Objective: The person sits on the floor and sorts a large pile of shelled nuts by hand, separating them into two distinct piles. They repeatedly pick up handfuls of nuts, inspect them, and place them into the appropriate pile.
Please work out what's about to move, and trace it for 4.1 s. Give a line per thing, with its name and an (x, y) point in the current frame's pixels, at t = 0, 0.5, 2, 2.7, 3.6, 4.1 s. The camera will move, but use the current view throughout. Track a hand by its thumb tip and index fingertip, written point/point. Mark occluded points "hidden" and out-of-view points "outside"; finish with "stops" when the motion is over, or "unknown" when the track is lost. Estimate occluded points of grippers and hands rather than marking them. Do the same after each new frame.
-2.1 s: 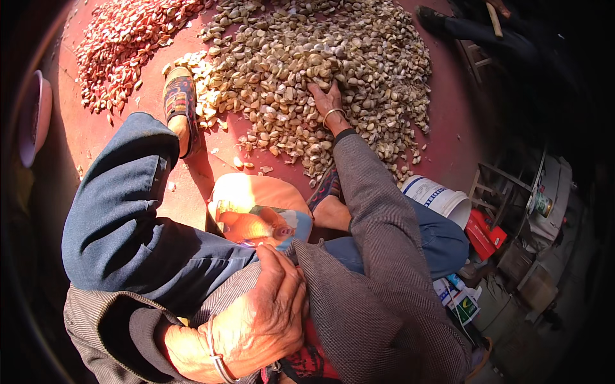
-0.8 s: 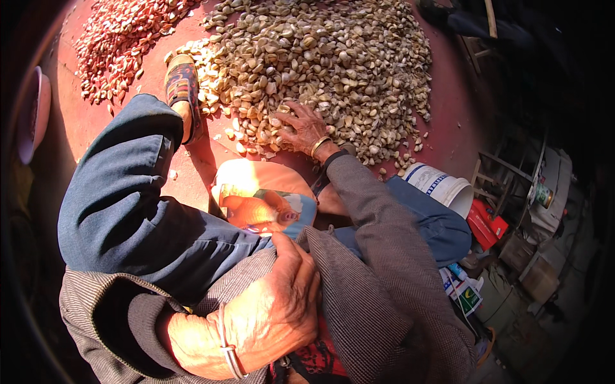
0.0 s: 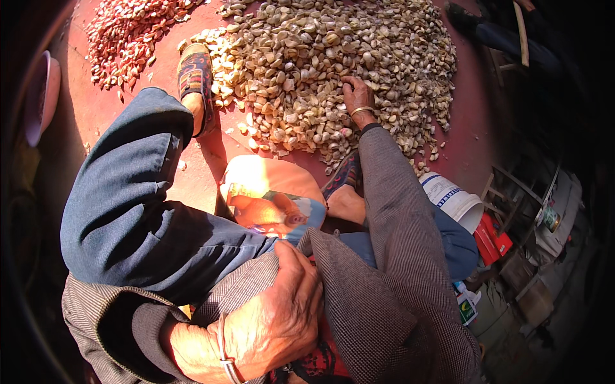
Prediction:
left hand: (294, 305)/(307, 262) (295, 298)/(305, 256) (281, 299)/(286, 273) (288, 316)/(289, 286) (296, 314)/(288, 286) (282, 310)/(282, 283)
right hand: (345, 85)/(343, 79) (334, 77)/(339, 83) (486, 156)/(484, 156) (304, 133)/(304, 124) (296, 125)/(297, 117) (282, 116)/(288, 114)

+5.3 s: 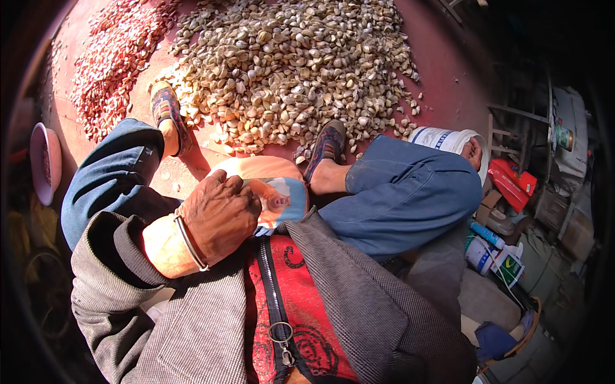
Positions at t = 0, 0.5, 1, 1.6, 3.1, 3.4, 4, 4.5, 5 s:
pale beige nut: hidden hidden hidden hidden hidden (396, 140) (398, 137) (387, 117) (343, 90)
left hand: (245, 217)/(241, 206) (232, 211)/(236, 195) (240, 208)/(244, 196) (257, 198)/(261, 186) (247, 193)/(261, 177) (248, 192)/(262, 176) (248, 191)/(260, 177) (251, 187)/(263, 170) (283, 126)/(281, 124)
right hand: (470, 143)/(472, 139) (357, 115)/(360, 104) (321, 102)/(328, 86) (323, 125)/(319, 114) (396, 142)/(403, 140) (390, 144)/(399, 140) (394, 135)/(397, 135) (394, 117)/(388, 110) (348, 85)/(335, 81)

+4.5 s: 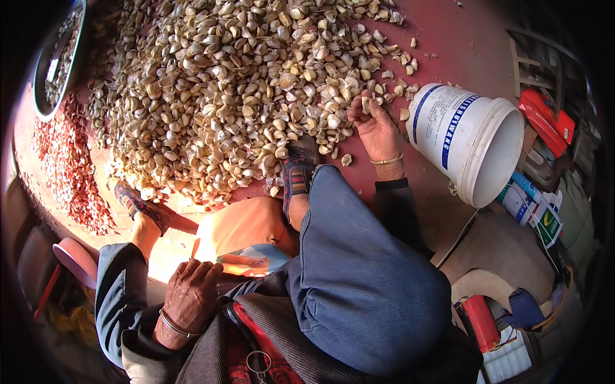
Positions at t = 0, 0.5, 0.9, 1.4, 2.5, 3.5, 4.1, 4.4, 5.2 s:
pale beige nut: (365, 104) (268, 122) (253, 139) hidden hidden hidden hidden hidden hidden
left hand: (215, 289)/(219, 267) (216, 211)/(219, 198) (244, 140)/(260, 129) (231, 141)/(244, 149) (210, 245)/(219, 237) (227, 234)/(235, 229) (228, 232)/(237, 228) (227, 233)/(236, 229) (223, 236)/(232, 230)
right hand: (375, 102)/(363, 92) (271, 111)/(253, 111) (249, 144)/(234, 136) (319, 99)/(298, 96) (379, 52)/(375, 46) (312, 89)/(309, 75) (382, 66)/(377, 58) (362, 46)/(358, 37) (323, 77)/(321, 71)

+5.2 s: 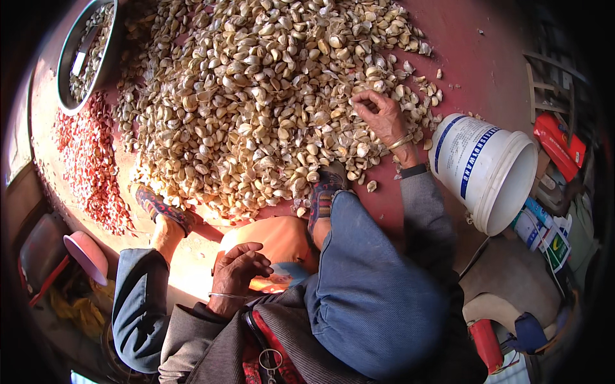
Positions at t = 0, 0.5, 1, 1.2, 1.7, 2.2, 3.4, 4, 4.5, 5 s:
left hand: (251, 252)/(260, 247) (254, 251)/(263, 246) (258, 251)/(266, 246) (258, 250)/(267, 246) (258, 249)/(267, 246) (256, 250)/(266, 245) (259, 249)/(267, 245) (258, 249)/(267, 244) (264, 251)/(271, 245) (272, 262)/(281, 253)
right hand: (356, 105)/(354, 99) (344, 136)/(345, 126) (350, 142)/(345, 135) (350, 141)/(347, 134) (326, 52)/(330, 42) (338, 125)/(333, 118) (332, 93)/(327, 81) (340, 63)/(346, 55) (337, 102)/(324, 93) (514, 165)/(517, 156)

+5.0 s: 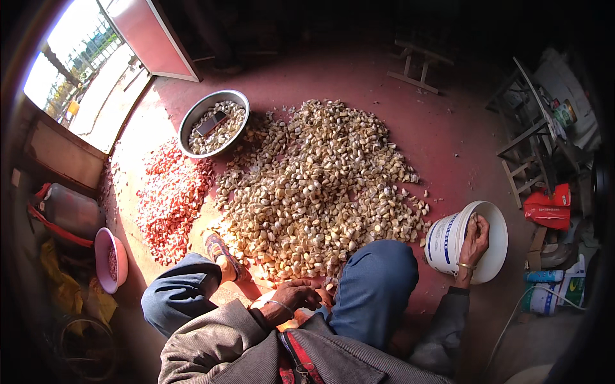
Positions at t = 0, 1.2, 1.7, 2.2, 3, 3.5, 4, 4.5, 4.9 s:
left hand: (310, 285)/(316, 286) (262, 212)/(266, 202) (297, 244)/(308, 229) (284, 261)/(292, 247) (217, 299)/(211, 281) (235, 311)/(230, 290) (231, 311)/(225, 290) (232, 304)/(226, 284) (236, 301)/(231, 282)
right hand: (472, 220)/(475, 215) (315, 243)/(308, 237) (322, 243)/(313, 235) (328, 233)/(316, 230) (330, 229)/(321, 226) (336, 233)/(329, 227) (334, 230)/(332, 222) (337, 230)/(333, 222) (341, 231)/(337, 222)

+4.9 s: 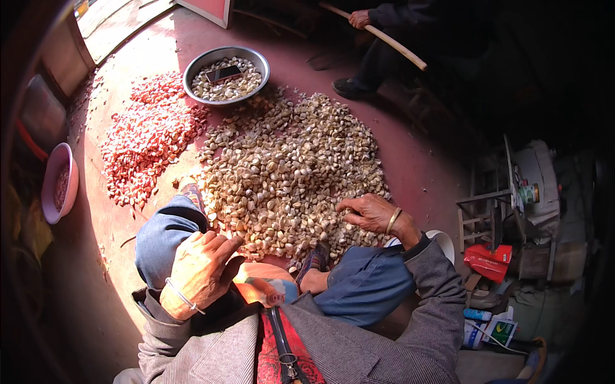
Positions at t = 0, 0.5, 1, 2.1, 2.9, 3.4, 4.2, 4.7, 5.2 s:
left hand: (239, 262)/(239, 240) (238, 264)/(238, 241) (167, 259)/(162, 237) (156, 262)/(149, 249) (174, 253)/(168, 239) (167, 251)/(161, 239) (162, 253)/(156, 241) stops
right hand: (344, 217)/(340, 209) (346, 216)/(339, 211) (336, 210)/(330, 207) (283, 203)/(280, 196) (306, 206)/(299, 214) (304, 210)/(308, 208) (303, 213)/(309, 209) (304, 213)/(311, 209) (307, 212)/(306, 212)

